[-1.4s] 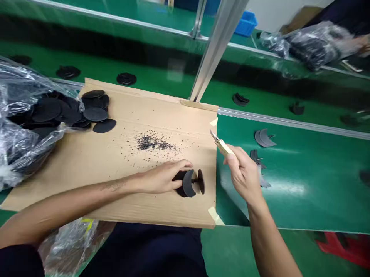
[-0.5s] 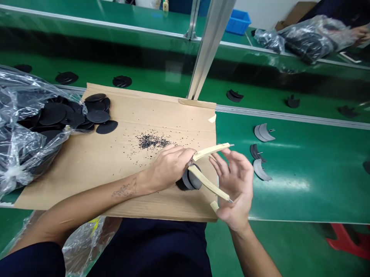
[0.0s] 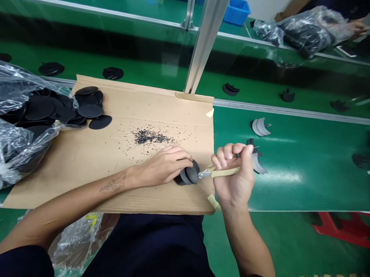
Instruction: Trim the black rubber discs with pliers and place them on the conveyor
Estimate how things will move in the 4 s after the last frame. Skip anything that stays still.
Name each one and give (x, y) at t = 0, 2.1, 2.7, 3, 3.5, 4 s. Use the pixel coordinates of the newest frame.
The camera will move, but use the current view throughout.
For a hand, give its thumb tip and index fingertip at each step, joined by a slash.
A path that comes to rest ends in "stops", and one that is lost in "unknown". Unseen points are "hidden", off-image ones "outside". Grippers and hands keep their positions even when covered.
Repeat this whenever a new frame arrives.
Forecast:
cream-handled cutting pliers: (219, 171) hidden (198, 173) (198, 173) (195, 176) (197, 174)
left hand: (182, 165)/(192, 166) (184, 175)/(188, 175) (185, 180)/(192, 179) (185, 180)/(191, 178) (185, 182)/(190, 176) (186, 183)/(194, 172)

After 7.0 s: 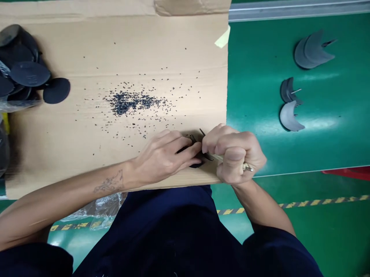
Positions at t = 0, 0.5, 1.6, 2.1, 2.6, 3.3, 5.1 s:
cream-handled cutting pliers: (220, 158) (214, 157) (221, 156) (221, 157) (222, 158) (250, 166) hidden
black finned assembly with disc: (198, 151) (200, 151) (195, 148) (196, 149) (201, 146) (205, 148) hidden
black curved piece: hidden hidden hidden (190, 146) (195, 139) (188, 141) hidden
left hand: (200, 158)/(199, 147) (213, 153)/(199, 148) (194, 155)/(204, 144) (196, 150)/(199, 141) (198, 155)/(196, 154) (194, 166)/(199, 161) unknown
right hand: (230, 148)/(215, 160) (232, 145)/(215, 153) (237, 136)/(220, 148) (234, 140)/(219, 149) stops

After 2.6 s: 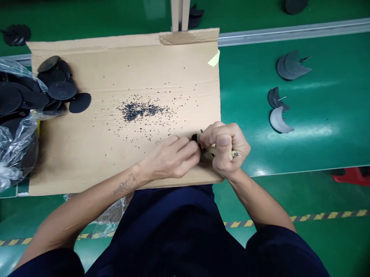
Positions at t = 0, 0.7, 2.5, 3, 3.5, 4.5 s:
cream-handled cutting pliers: (214, 150) (236, 156) hidden hidden (243, 167) (242, 169)
black finned assembly with disc: (199, 146) (202, 146) hidden hidden (226, 171) (221, 166)
grey crescent piece: (279, 121) (279, 121) (279, 121) (279, 121) (279, 121) (244, 91)
left hand: (197, 154)/(196, 153) (194, 163)/(198, 160) unknown

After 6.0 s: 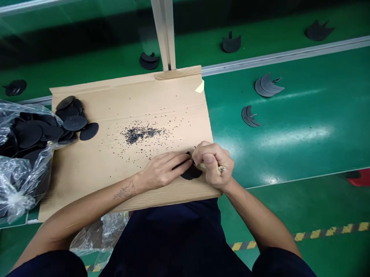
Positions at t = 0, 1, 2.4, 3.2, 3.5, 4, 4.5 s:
cream-handled cutting pliers: (219, 168) (204, 164) (211, 163) (210, 167) (208, 166) (214, 171) (203, 164)
left hand: (183, 167)/(191, 163) (187, 170)/(191, 163) (188, 172)/(188, 167) (186, 169)/(188, 166) (184, 168)/(185, 168) (183, 167)/(183, 168) (186, 163)/(192, 159)
right hand: (205, 154)/(200, 163) (208, 150)/(201, 159) (217, 152)/(207, 161) (219, 155)/(208, 163) (211, 155)/(202, 162) (200, 154)/(194, 162) (205, 151)/(197, 158)

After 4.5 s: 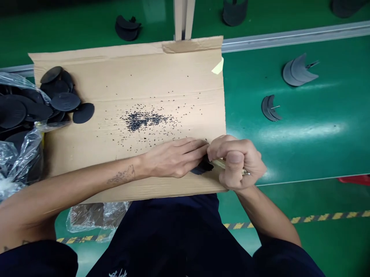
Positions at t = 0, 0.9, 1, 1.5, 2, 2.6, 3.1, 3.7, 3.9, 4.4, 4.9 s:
cream-handled cutting pliers: (220, 163) (219, 162) (219, 162) (237, 168) (238, 166) (243, 158) (265, 142) stops
black finned assembly with disc: (202, 163) (203, 161) (203, 161) (208, 160) (212, 166) (212, 159) (210, 159) (208, 158) (208, 158) (211, 160) (214, 167)
left hand: (197, 158)/(202, 154) (196, 160)/(196, 159) (195, 161)/(195, 160) (199, 167)/(199, 162) (197, 166)/(194, 166) (202, 161)/(197, 159) (199, 160)/(195, 162) (200, 159)/(202, 159) (201, 159)/(201, 158) (203, 153)/(208, 154) (212, 171)/(209, 166)
right hand: (230, 151)/(216, 157) (228, 148)/(217, 156) (228, 149)/(217, 158) (222, 148)/(214, 159) (237, 148)/(221, 161) (225, 153)/(246, 120) (215, 165)/(215, 157) (216, 163)/(216, 157) (216, 163)/(214, 157) (230, 167)/(222, 152) (233, 184)/(224, 164)

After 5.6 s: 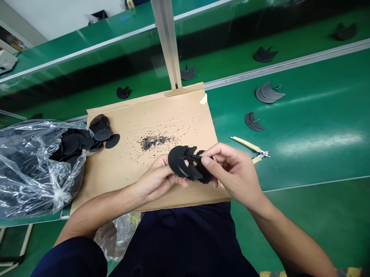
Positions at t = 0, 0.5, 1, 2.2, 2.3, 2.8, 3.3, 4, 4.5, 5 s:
black finned assembly with disc: (190, 164) (192, 162) (184, 154) (175, 146) (185, 144) (236, 106) (226, 107) stops
black finned assembly with stem: (123, 92) (123, 92) (123, 92) (123, 92) (123, 92) (121, 94) (131, 93) (180, 135) (185, 156) (188, 159)
black rubber disc: (103, 135) (103, 135) (103, 135) (103, 135) (103, 135) hidden hidden (102, 126) (169, 143) (171, 147)
left hand: (192, 164)/(193, 160) (182, 168)/(175, 144) (181, 157)/(183, 147) (167, 148)/(173, 143) (165, 145)/(170, 142) (114, 84)/(110, 82) (130, 83)/(122, 84) (106, 131)/(102, 119) (175, 148)/(169, 132) (173, 152)/(171, 134)
right hand: (200, 156)/(202, 162) (198, 154)/(203, 160) (184, 156)/(184, 151) (175, 134)/(178, 140) (182, 129)/(185, 135) (232, 94)/(237, 102) (207, 99)/(206, 101) (168, 131)/(174, 134) (173, 145)/(181, 152) (169, 148)/(177, 152)

